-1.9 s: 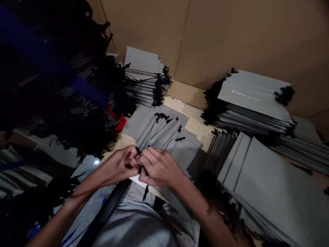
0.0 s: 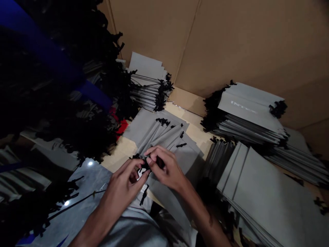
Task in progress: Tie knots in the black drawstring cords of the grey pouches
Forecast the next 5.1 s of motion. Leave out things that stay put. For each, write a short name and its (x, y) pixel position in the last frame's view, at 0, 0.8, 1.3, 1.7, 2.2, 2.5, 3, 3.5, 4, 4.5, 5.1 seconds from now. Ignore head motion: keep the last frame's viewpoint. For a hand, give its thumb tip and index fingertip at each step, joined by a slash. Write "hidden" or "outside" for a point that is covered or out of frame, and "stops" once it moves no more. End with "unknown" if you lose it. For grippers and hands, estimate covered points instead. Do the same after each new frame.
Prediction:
left hand: (146, 171)/(146, 166) (139, 164)/(141, 161) (135, 163)/(133, 157) (131, 163)/(126, 154) (140, 162)/(139, 155) (136, 162)/(140, 159) (135, 162)/(136, 162) (138, 162)/(141, 158) (136, 161)/(137, 159) (138, 161)/(141, 162) (140, 159)/(136, 169)
right hand: (150, 160)/(152, 165) (143, 165)/(139, 159) (141, 162)/(138, 157) (141, 160)/(140, 156) (141, 160)/(140, 158) (143, 159)/(141, 159) (145, 159)/(142, 163) (144, 157)/(143, 160) (145, 158)/(143, 161) (144, 158)/(142, 158) (148, 158)/(144, 165)

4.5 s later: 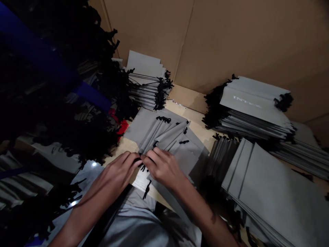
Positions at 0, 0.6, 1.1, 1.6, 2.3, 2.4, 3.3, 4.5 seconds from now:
left hand: (139, 162)/(142, 162) (141, 160)/(138, 170) (137, 159)/(130, 172) (135, 157)/(135, 165) (138, 162)/(137, 168) (136, 164)/(138, 160) (138, 171)/(141, 170) (148, 169)/(149, 168)
right hand: (145, 158)/(143, 159) (149, 158)/(145, 165) (141, 161)/(145, 163) (145, 161)/(144, 165) (146, 163)/(145, 167) (146, 162)/(145, 166) (154, 156)/(144, 155) (163, 161)/(159, 167)

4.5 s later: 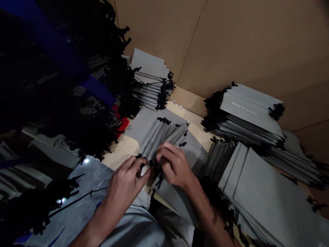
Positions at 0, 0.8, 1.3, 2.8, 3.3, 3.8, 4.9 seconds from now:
left hand: (147, 167)/(148, 166) (148, 152)/(142, 154) (146, 156)/(143, 151) (145, 163)/(147, 163) (138, 167)/(142, 166) (141, 168)/(141, 163) (140, 163)/(142, 162)
right hand: (164, 160)/(159, 165) (156, 155)/(155, 157) (150, 156)/(148, 153) (153, 165)/(148, 164) (149, 168)/(146, 166) (147, 166)/(145, 164) (149, 165)/(145, 164)

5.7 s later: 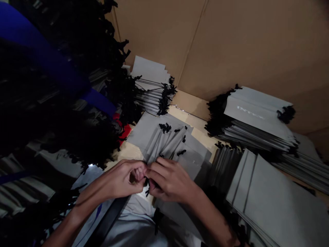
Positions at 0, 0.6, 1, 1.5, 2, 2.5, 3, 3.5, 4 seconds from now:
left hand: (139, 180)/(140, 181) (144, 178)/(145, 171) (140, 173)/(142, 168) (136, 170)/(136, 164) (138, 168)/(133, 166) (137, 169)/(132, 164) (134, 171)/(131, 169) (136, 166)/(142, 164) (136, 170)/(138, 170)
right hand: (152, 179)/(147, 177) (149, 175)/(145, 173) (147, 174)/(136, 164) (143, 167)/(140, 158) (143, 164)/(141, 159) (143, 165)/(139, 160) (142, 164)/(139, 160) (142, 164)/(141, 162) (144, 166)/(142, 169)

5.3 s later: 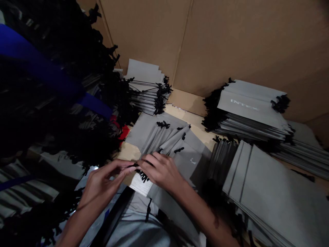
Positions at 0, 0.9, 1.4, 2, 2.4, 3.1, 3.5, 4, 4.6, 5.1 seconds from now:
left hand: (134, 169)/(133, 165) (135, 165)/(136, 160) (144, 165)/(146, 166) (144, 168)/(144, 171) (144, 170)/(144, 168) (144, 171)/(146, 168) (125, 157)/(131, 158) (140, 157)/(143, 158) (140, 159)/(145, 161) (140, 162)/(145, 164)
right hand: (140, 166)/(138, 163) (140, 166)/(140, 164) (150, 163)/(146, 164) (155, 161)/(151, 161) (155, 161)/(153, 162) (155, 167)/(142, 158) (160, 168)/(151, 164) (158, 168)/(148, 161) (157, 167)/(147, 157) (158, 167)/(148, 157)

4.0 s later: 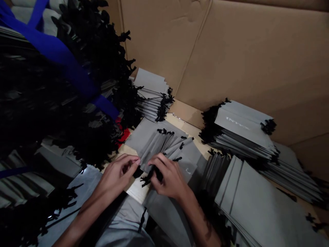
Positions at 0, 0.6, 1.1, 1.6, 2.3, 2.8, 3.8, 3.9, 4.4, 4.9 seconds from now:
left hand: (140, 160)/(142, 162) (140, 162)/(144, 165) (139, 165)/(143, 168) (133, 163)/(135, 164) (141, 164)/(145, 162) (141, 165)/(141, 164) (135, 172)/(134, 168) (134, 171)/(134, 167) (135, 170)/(136, 169) (140, 168)/(138, 168)
right hand: (155, 173)/(146, 165) (154, 172)/(146, 161) (155, 172)/(147, 161) (158, 170)/(151, 165) (156, 171)/(146, 162) (149, 169)/(147, 166) (138, 175)/(137, 162) (139, 174)/(138, 162) (139, 172)/(138, 161) (149, 173)/(141, 158)

